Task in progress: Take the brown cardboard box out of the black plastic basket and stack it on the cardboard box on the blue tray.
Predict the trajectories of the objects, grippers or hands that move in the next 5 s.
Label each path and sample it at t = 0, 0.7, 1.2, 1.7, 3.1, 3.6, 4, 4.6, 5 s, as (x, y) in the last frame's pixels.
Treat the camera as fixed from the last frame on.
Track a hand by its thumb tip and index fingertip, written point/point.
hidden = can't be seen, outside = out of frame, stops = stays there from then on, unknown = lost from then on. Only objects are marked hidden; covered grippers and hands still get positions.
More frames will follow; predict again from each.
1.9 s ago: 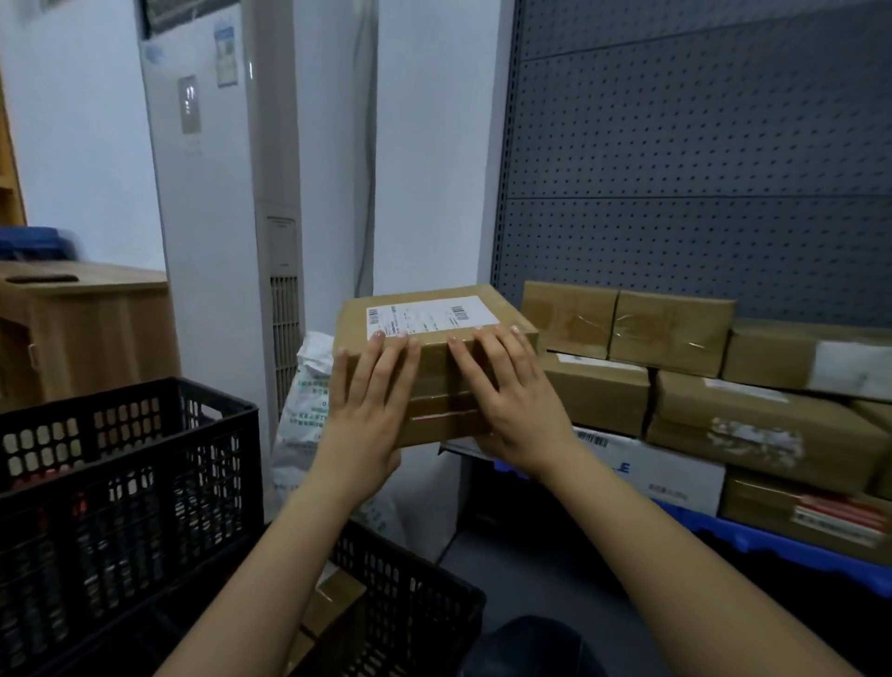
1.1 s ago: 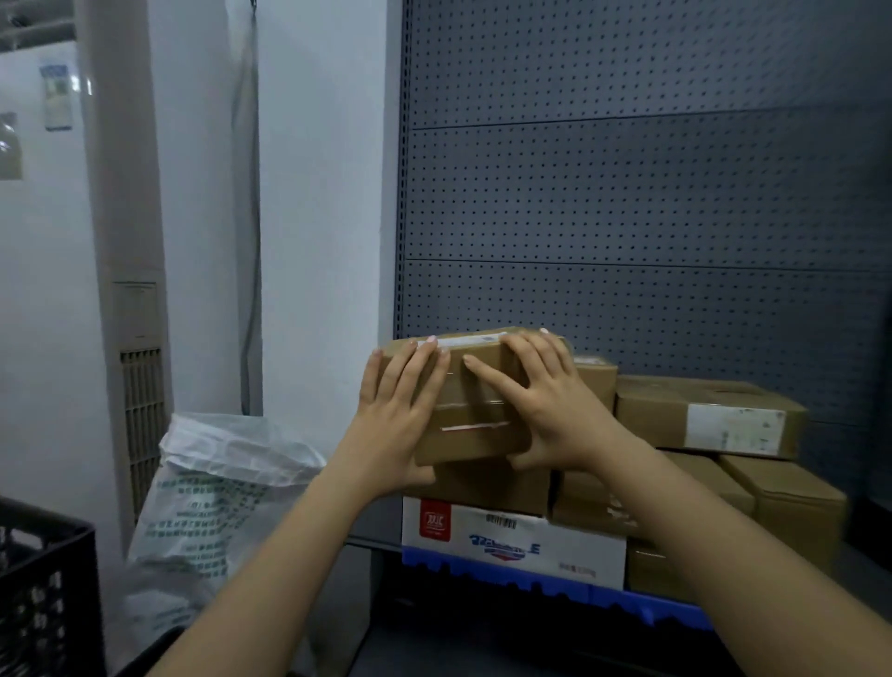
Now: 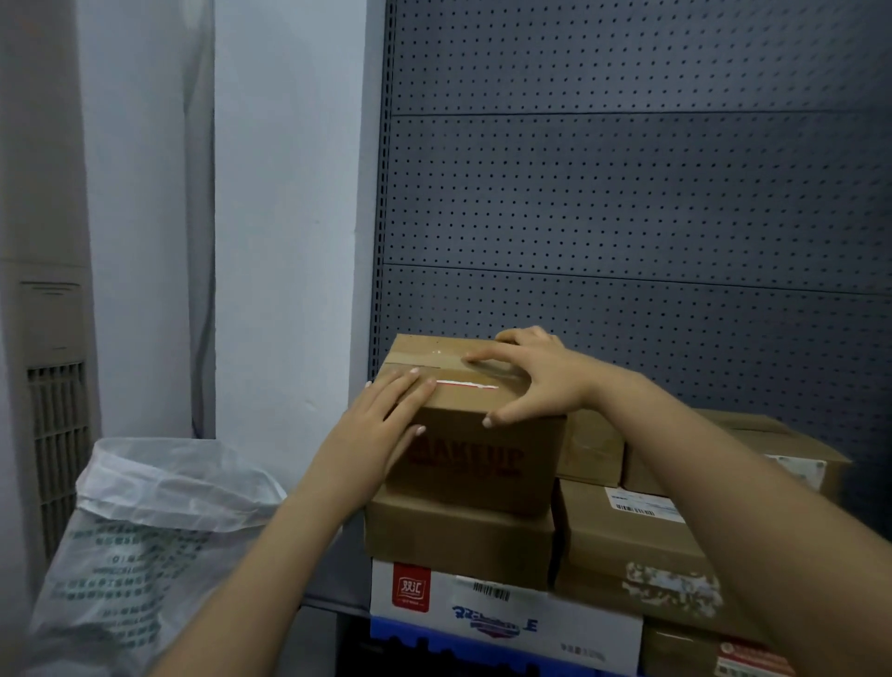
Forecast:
brown MAKEUP cardboard box: (471, 423) (473, 428) (466, 427) (458, 438) (460, 434) (460, 435) (455, 428) stops
left hand: (422, 423)/(429, 376) (439, 445)/(429, 378) (435, 437)/(416, 366) (420, 460)/(409, 379) (414, 506)/(395, 419) (415, 505)/(395, 421) (418, 525)/(392, 439) outside/(253, 644) outside
right hand: (484, 416)/(464, 354) (506, 449)/(518, 377) (498, 440)/(556, 363) (481, 471)/(551, 376) (483, 521)/(546, 415) (482, 522)/(547, 417) (498, 538)/(561, 426) outside/(326, 619) outside

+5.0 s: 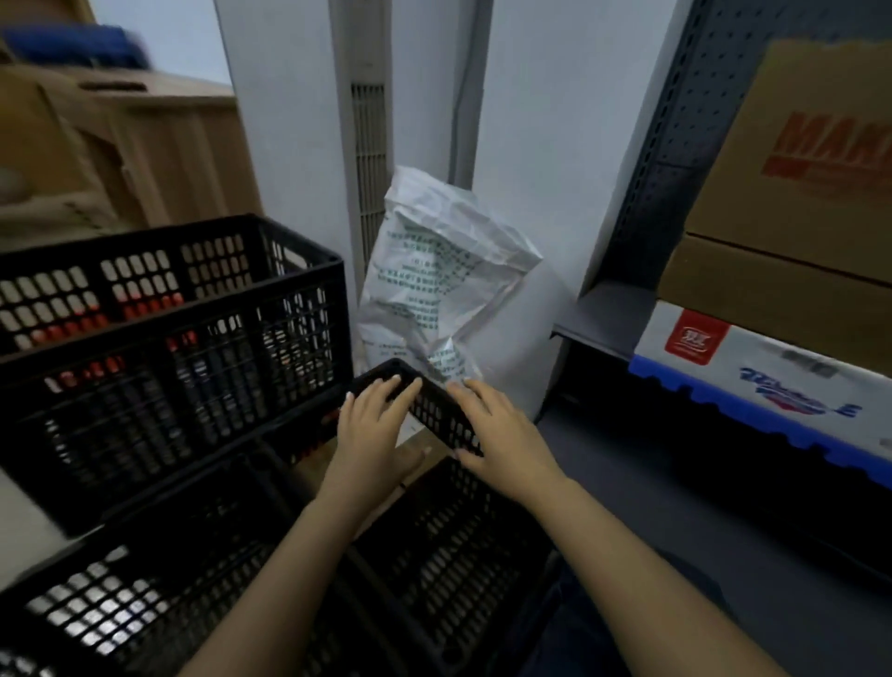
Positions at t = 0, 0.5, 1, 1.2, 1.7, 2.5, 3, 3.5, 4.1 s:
brown MAKEUP cardboard box with white label on top: (418, 449) (418, 449) (418, 449) (418, 449) (407, 437) (432, 464) (450, 480) (451, 480) (461, 489)
left hand: (428, 446)/(418, 381) (415, 486)/(400, 436) (417, 490)/(403, 446) (409, 486)/(402, 450) (410, 489)/(405, 455) (438, 525)/(433, 485) (451, 542)/(445, 491) (470, 543)/(451, 494) (438, 535)/(439, 472)
right hand: (452, 450)/(447, 378) (437, 483)/(426, 433) (438, 484)/(422, 446) (441, 480)/(422, 448) (445, 483)/(424, 455) (473, 509)/(440, 481) (475, 537)/(459, 485) (473, 554)/(460, 481) (488, 553)/(463, 479)

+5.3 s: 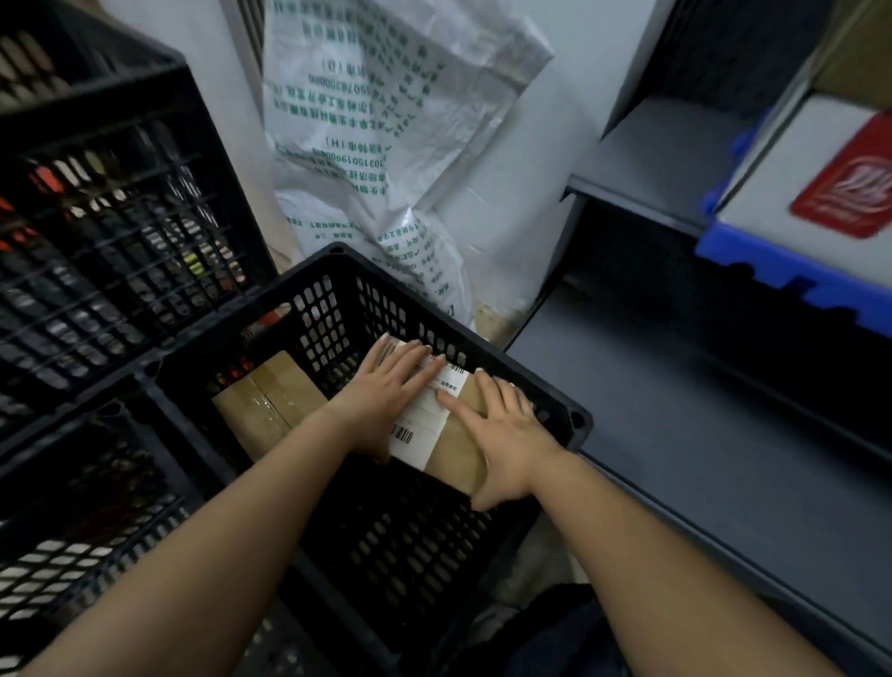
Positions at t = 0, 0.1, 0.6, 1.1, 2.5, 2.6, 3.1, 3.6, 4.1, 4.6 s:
brown MAKEUP cardboard box with white label on top: (438, 419) (435, 424) (425, 440) (521, 260) hidden hidden hidden hidden hidden hidden
left hand: (397, 453)/(443, 348) (398, 457)/(440, 343) (395, 488)/(410, 331) (367, 411)/(418, 75) unknown
right hand: (470, 503)/(437, 383) (475, 508)/(436, 381) (470, 516)/(467, 344) (577, 480)/(682, 129) unknown

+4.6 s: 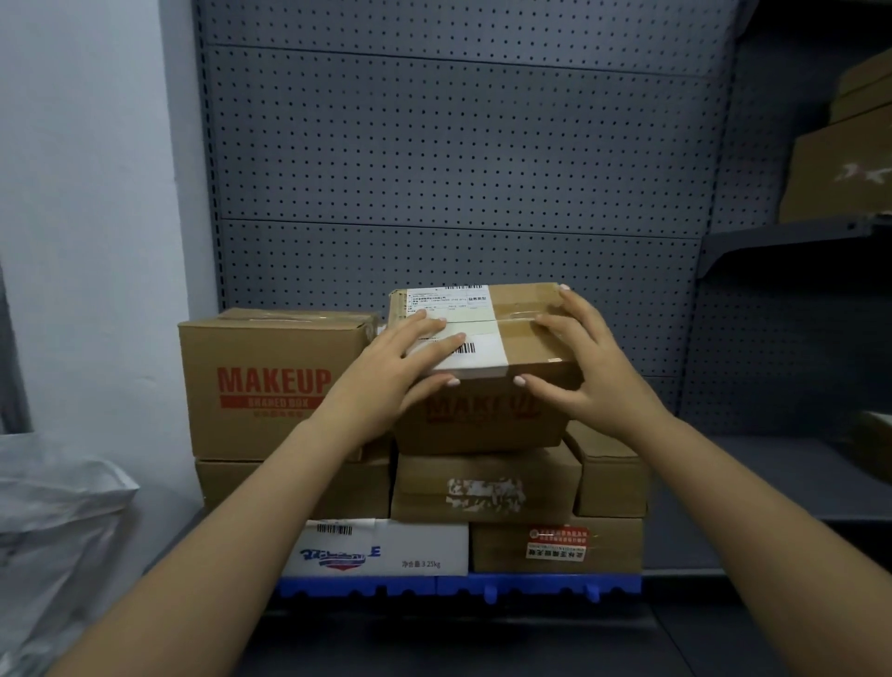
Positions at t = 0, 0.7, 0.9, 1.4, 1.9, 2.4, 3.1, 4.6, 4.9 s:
brown MAKEUP cardboard box with white label on top: (482, 370) (471, 395) (472, 394) (451, 387) (449, 388) (450, 389) (448, 401) hidden hidden
left hand: (452, 372)/(458, 332) (443, 386)/(441, 329) (441, 447)/(448, 361) (394, 446)/(382, 358) (382, 462)/(376, 372) (383, 463)/(377, 373) (386, 550)/(381, 450) outside outside
right hand: (521, 377)/(533, 320) (496, 391)/(529, 316) (485, 418)/(562, 315) (465, 433)/(546, 342) (461, 448)/(541, 351) (466, 451)/(546, 360) (472, 518)/(511, 433) outside outside

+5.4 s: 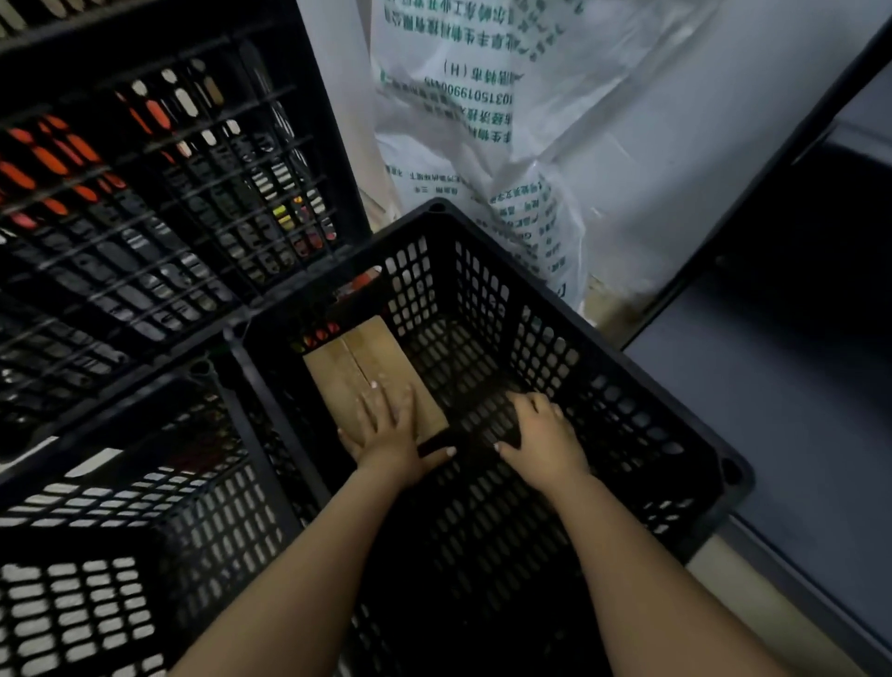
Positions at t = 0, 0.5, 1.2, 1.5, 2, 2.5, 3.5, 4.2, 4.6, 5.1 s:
brown cardboard box with taped seam: (374, 387) (400, 395) (407, 389) (450, 413) (475, 411) (471, 415) hidden hidden hidden hidden
left hand: (457, 448)/(408, 381) (470, 475)/(439, 403) (470, 439)/(426, 372) (484, 496)/(468, 396) (478, 492)/(471, 376) (443, 518)/(480, 366) unknown
right hand: (495, 437)/(509, 388) (510, 448)/(519, 397) (507, 446)/(515, 395) (517, 447)/(517, 384) (533, 453)/(503, 379) (511, 470)/(487, 336) unknown

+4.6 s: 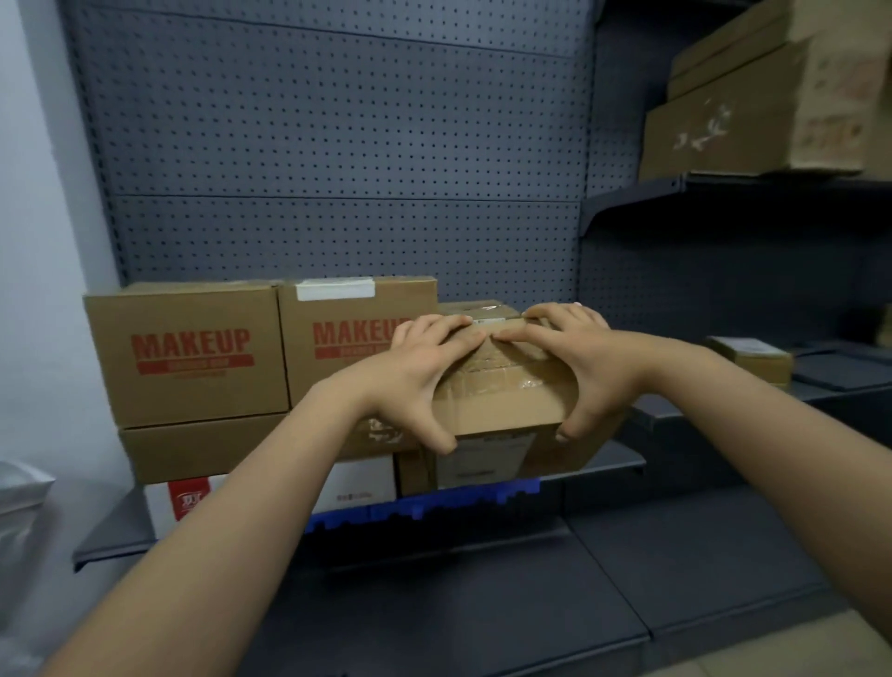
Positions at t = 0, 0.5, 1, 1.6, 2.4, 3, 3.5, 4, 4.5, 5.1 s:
brown cardboard box with taped seam: (513, 402) (529, 394) (507, 426) (498, 421) (509, 448) (536, 404) (527, 341) (513, 329) (502, 321) (500, 319)
left hand: (456, 445)/(488, 329) (473, 410)/(510, 311) (493, 456)/(479, 343) (494, 475)/(448, 362) (523, 486)/(466, 355) (541, 447)/(454, 322) (536, 376)/(480, 279) (492, 360)/(471, 282) (461, 348)/(461, 289) (494, 365)/(459, 290)
right hand: (557, 438)/(494, 330) (575, 405)/(509, 314) (540, 438)/(499, 353) (525, 443)/(527, 350) (523, 465)/(520, 352) (552, 413)/(629, 325) (534, 360)/(603, 276) (527, 345)/(569, 275) (516, 333)/(548, 280) (520, 341)/(553, 289)

